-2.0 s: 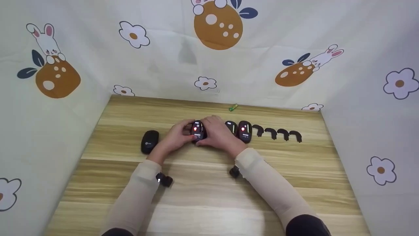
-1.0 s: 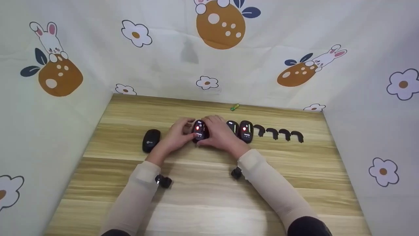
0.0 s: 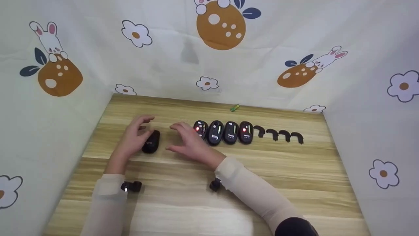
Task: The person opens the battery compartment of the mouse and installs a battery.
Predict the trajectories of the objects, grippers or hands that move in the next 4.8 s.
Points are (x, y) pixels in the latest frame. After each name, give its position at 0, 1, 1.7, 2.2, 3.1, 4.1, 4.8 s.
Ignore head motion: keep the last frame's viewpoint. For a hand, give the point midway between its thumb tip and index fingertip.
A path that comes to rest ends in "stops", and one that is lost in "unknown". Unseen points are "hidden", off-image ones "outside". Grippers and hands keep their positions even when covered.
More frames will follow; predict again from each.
black wireless mouse with logo: (151, 142) (150, 142) (153, 142) (159, 137) (182, 134) (207, 135) (220, 138)
left hand: (152, 126) (146, 144) (149, 144) (156, 139) (178, 136) (203, 136) (217, 140)
right hand: (166, 139) (150, 144) (151, 144) (157, 140) (181, 136) (206, 136) (221, 141)

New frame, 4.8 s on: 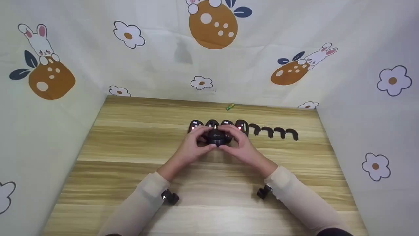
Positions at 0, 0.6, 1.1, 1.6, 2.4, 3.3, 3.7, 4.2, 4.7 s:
black wireless mouse with logo: (216, 137) (221, 140) (224, 139) (225, 138) (223, 142) (222, 145) (222, 148) stops
right hand: (217, 139) (221, 144) (225, 142) (225, 141) (223, 140) stops

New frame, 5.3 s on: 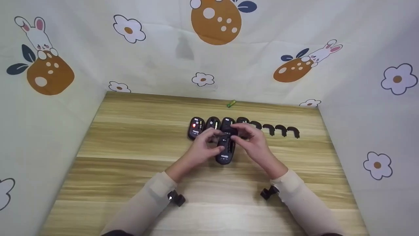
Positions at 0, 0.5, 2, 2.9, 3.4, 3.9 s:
black curved battery cover: (230, 130) (246, 124) (291, 124) (307, 130) stops
right hand: (229, 134) (245, 127) (292, 127) (307, 131) (305, 132) (304, 133)

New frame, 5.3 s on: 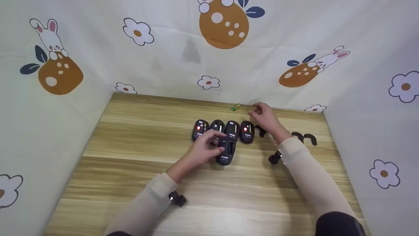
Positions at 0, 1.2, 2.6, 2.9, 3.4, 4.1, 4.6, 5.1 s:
green and yellow battery: (236, 107) (235, 109) (238, 111) (239, 113) (240, 123) (236, 138) (234, 142) (232, 143)
right hand: (249, 111) (232, 113) (234, 115) (235, 117) (235, 126) (232, 142) (229, 146) (227, 144)

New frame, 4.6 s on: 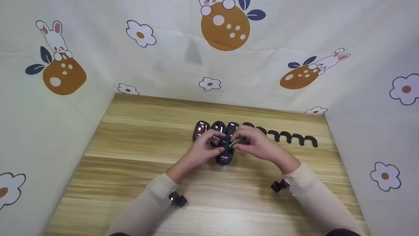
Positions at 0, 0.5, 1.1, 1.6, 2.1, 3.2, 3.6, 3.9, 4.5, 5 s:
black wireless mouse with logo: (225, 150) (226, 151) (227, 150) (227, 148) (227, 148) (224, 144) (222, 142) (219, 140) (208, 136) (197, 131)
green and yellow battery: (234, 143) (233, 144) (232, 147) (232, 145) (232, 145) (228, 140) (227, 138) (223, 136) (212, 131) (201, 126)
left hand: (222, 145) (223, 145) (223, 144) (223, 142) (223, 143) (219, 137) (218, 139) (215, 141) (203, 138) (193, 133)
right hand: (230, 147) (228, 145) (227, 142) (228, 138) (228, 140) (224, 147) (222, 144) (219, 143) (208, 139) (196, 133)

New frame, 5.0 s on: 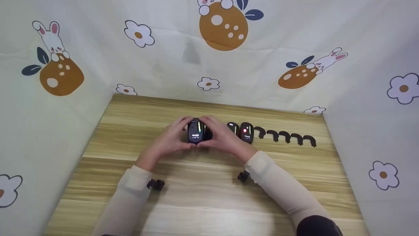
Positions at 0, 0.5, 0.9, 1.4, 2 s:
black wireless mouse with logo: (196, 131) (187, 128) (184, 128) (183, 130) (183, 131)
green and yellow battery: (200, 127) (191, 123) (187, 124) (187, 126) (187, 127)
left hand: (191, 133) (183, 129) (181, 130) (179, 132) (180, 134)
right hand: (195, 133) (185, 130) (182, 130) (181, 133) (181, 135)

